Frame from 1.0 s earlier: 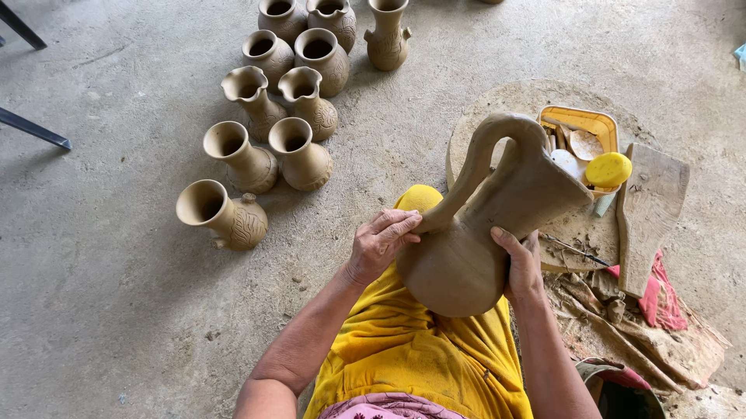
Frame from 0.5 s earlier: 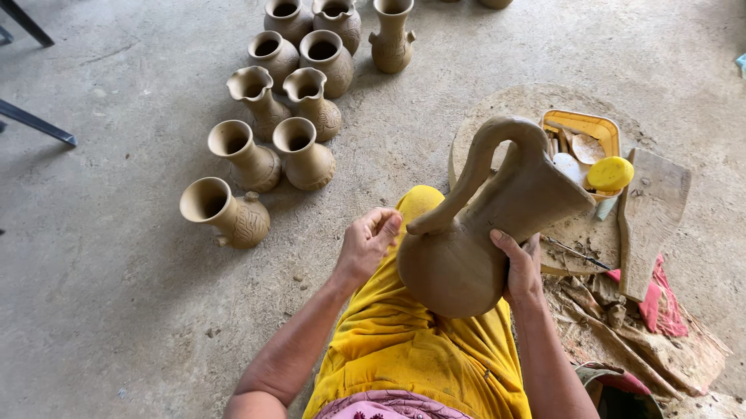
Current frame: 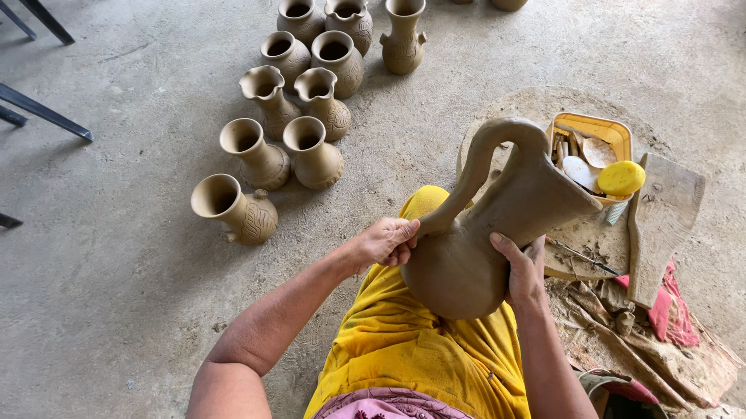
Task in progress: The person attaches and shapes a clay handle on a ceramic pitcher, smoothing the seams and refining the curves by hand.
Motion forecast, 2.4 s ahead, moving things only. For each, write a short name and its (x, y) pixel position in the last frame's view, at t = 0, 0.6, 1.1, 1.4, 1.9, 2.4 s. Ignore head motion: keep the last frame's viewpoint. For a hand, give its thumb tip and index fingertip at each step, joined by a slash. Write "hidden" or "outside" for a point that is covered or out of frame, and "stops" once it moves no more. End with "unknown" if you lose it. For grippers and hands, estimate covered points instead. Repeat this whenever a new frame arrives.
left hand: (417, 221)/(409, 247) (414, 241)/(403, 220) (424, 237)/(420, 216) (426, 238)/(413, 223) (410, 225)/(411, 215) (414, 221)/(405, 192)

